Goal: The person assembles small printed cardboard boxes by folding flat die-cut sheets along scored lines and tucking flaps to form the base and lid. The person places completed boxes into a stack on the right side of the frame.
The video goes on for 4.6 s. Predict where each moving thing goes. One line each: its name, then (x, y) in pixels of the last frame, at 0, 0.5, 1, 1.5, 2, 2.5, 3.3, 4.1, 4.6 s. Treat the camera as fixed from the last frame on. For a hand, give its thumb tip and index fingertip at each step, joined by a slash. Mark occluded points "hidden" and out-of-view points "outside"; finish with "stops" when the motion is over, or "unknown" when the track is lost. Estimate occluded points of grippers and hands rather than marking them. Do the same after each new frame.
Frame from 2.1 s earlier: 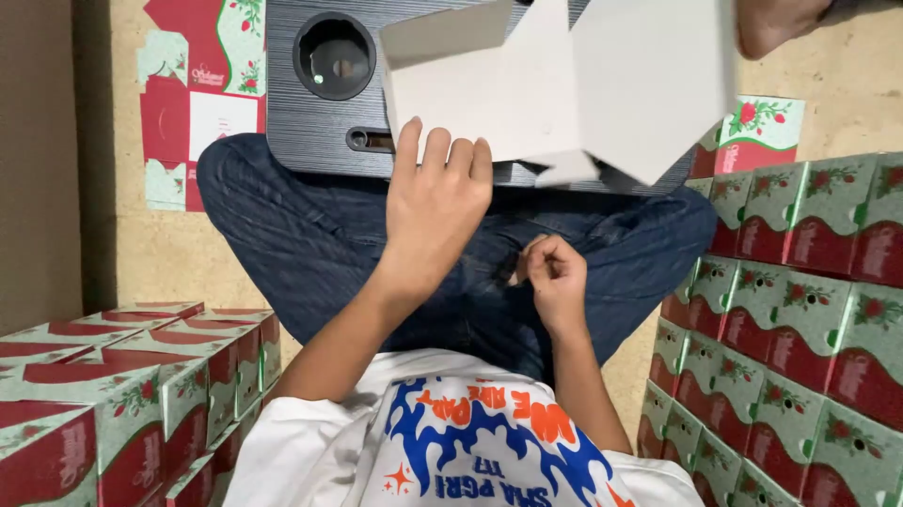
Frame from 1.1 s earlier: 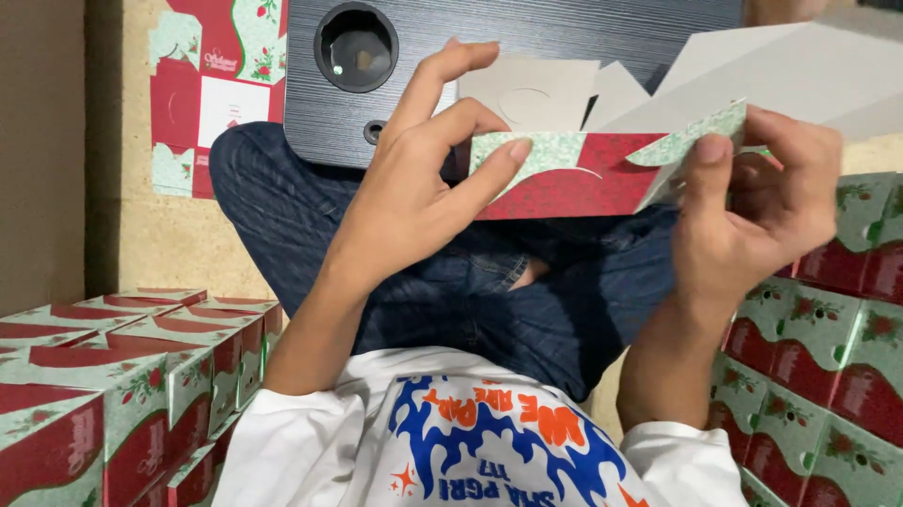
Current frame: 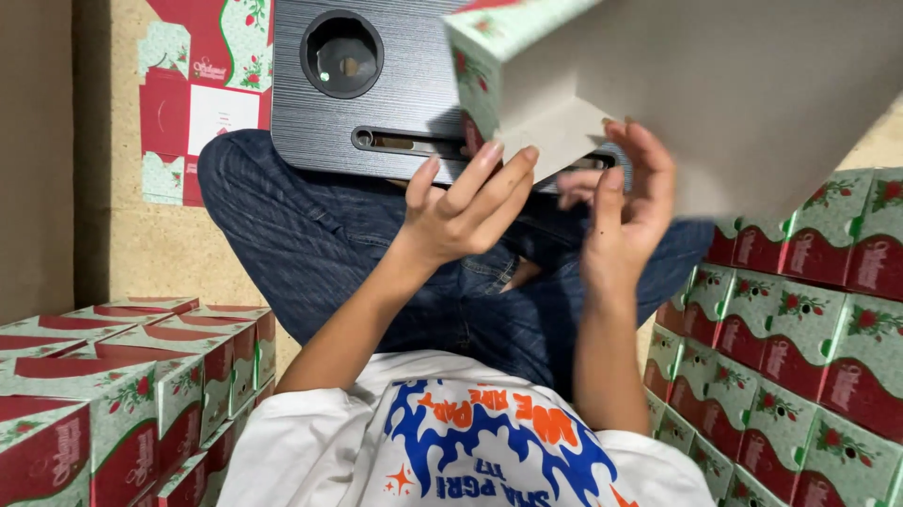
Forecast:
red and green floral cardboard box: (593, 92) (571, 123) (546, 142) (552, 167) (559, 173) (563, 171) (560, 135) (525, 102) (527, 94)
left hand: (526, 177)/(534, 168) (487, 201)/(488, 182) (523, 215)/(531, 181) (519, 222)/(531, 211) (543, 234)/(549, 237) (540, 253)/(548, 266) (533, 240)/(515, 196) (429, 131)/(438, 121) (461, 102)/(442, 83)
right hand: (619, 172)/(637, 131) (663, 136)/(610, 138) (683, 180)/(573, 170) (612, 238)/(596, 241) (607, 251)/(595, 275) (589, 248)/(582, 253) (488, 323)/(482, 298) (521, 260)/(524, 272) (630, 132)/(628, 88)

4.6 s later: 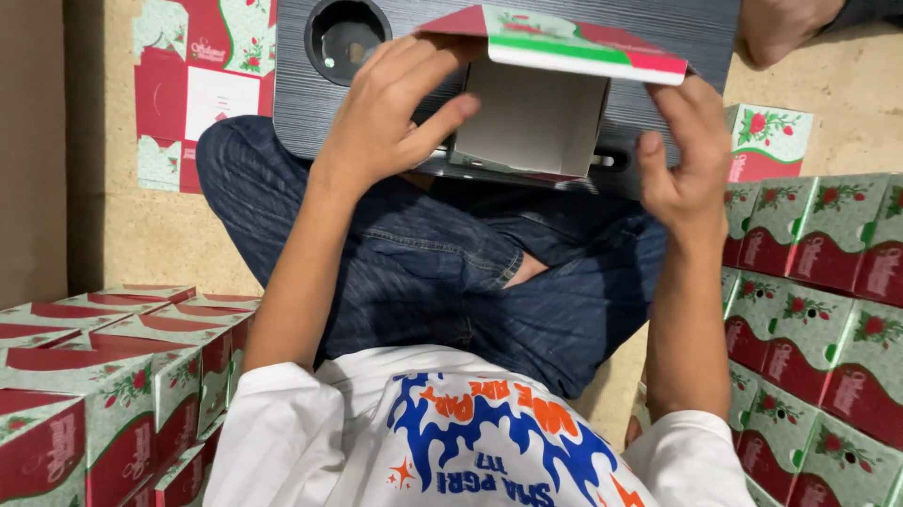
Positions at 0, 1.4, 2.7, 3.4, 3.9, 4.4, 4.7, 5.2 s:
red and green floral cardboard box: (543, 92) (554, 91) stops
left hand: (476, 98)/(456, 77) (503, 60)/(531, 20) (475, 79)/(518, 42) (472, 99)/(522, 54) (486, 95)/(513, 53) (481, 95)/(513, 53) (474, 122)/(511, 70) (480, 107)/(495, 39)
right hand: (648, 134)/(647, 88) (675, 72)/(640, 35) (638, 102)/(628, 57) (629, 102)/(630, 60) (619, 111)/(624, 62) (620, 116)/(627, 64) (617, 117)/(620, 71) (623, 116)/(625, 72)

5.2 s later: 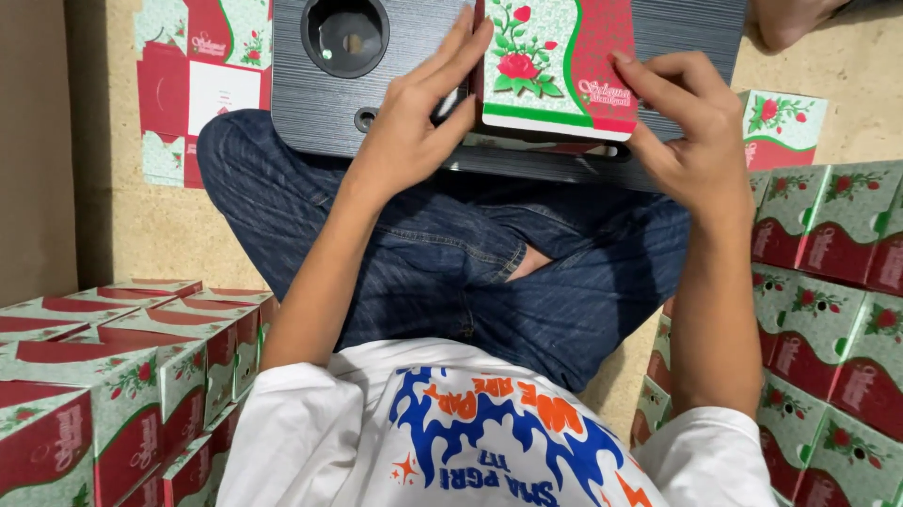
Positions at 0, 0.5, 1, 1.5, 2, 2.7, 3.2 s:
red and green floral cardboard box: (555, 76) (523, 82) (512, 74) (510, 76) (467, 70) (522, 50) (537, 59)
left hand: (475, 97)/(487, 25) (455, 51)/outside (472, 17)/outside (480, 29)/outside outside (493, 132)/(500, 88) (492, 130)/(507, 86)
right hand: (622, 103)/(623, 57) (620, 100)/(626, 58) (620, 101)/(618, 60) (622, 94)/(624, 55) (611, 107)/(616, 57) (596, 128)/(604, 88) (598, 130)/(593, 110)

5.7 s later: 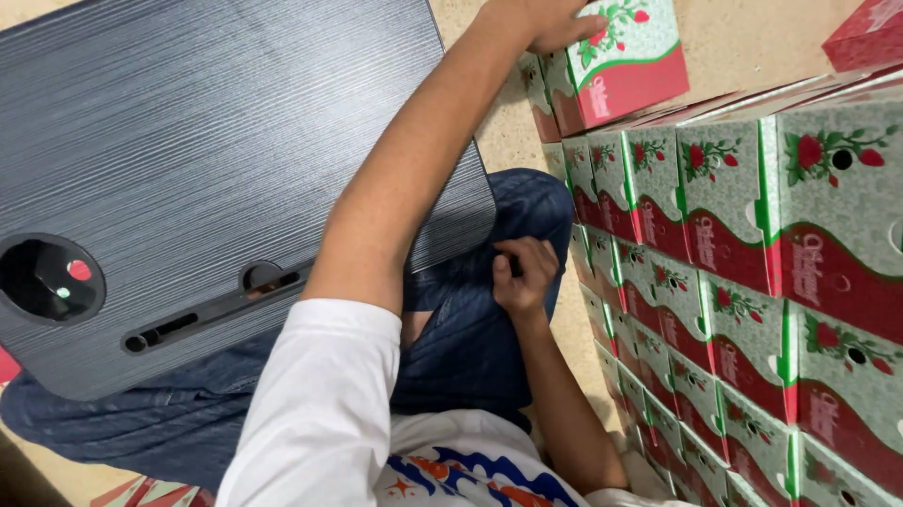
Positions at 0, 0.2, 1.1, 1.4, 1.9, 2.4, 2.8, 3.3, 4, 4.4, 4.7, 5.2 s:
red and green floral cardboard box: hidden (616, 65) (549, 115) stops
flat die-cut floral cardboard sheet: outside outside outside outside outside outside outside hidden (1, 369) outside outside outside
right hand: (500, 257)/(495, 249) (500, 255)/(495, 248) (505, 239)/(497, 240) (529, 265)/(521, 260) (481, 259)/(478, 254) (488, 254)/(483, 248) (480, 251)/(478, 246) (481, 246)/(476, 251) (482, 248)/(464, 240) (375, 243)/(377, 205) (379, 208)/(358, 191) (280, 148)/(245, 116)

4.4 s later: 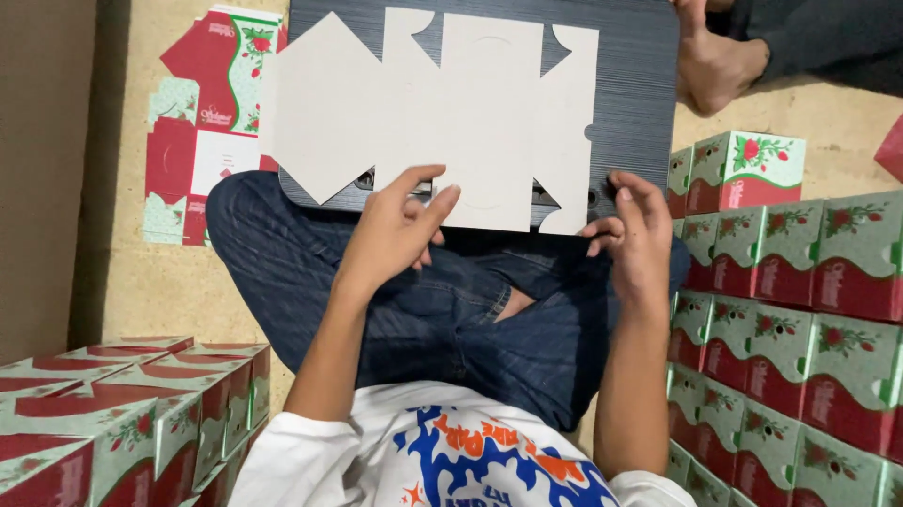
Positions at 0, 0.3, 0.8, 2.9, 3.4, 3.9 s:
flat die-cut floral cardboard sheet: (444, 120) (450, 98) (469, 90) (459, 96) (518, 104) (483, 115)
left hand: (456, 197)/(444, 174) (510, 148)/(505, 97) (557, 84)/(530, 78) (559, 86)/(557, 67) (487, 124)/(484, 92) (433, 102)/(445, 108)
right hand: (625, 191)/(621, 177) (660, 162)/(630, 156) (589, 115)/(584, 88) (533, 182)/(571, 114) (707, 155)/(677, 110) (539, 133)/(536, 99)

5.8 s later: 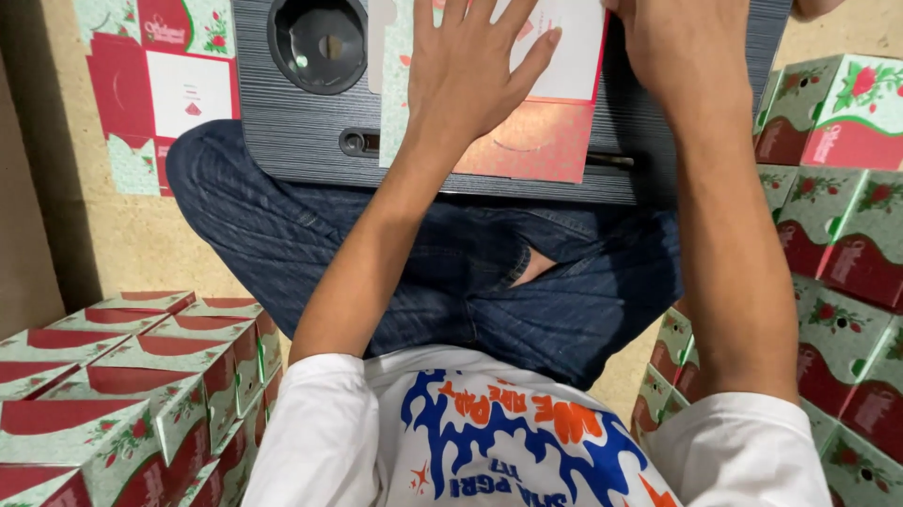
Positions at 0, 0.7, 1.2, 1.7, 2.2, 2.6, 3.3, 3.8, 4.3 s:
flat die-cut floral cardboard sheet: (494, 77) (489, 82) (511, 70) (607, 70) (458, 57) (445, 66) (452, 41) (448, 63) (446, 62)

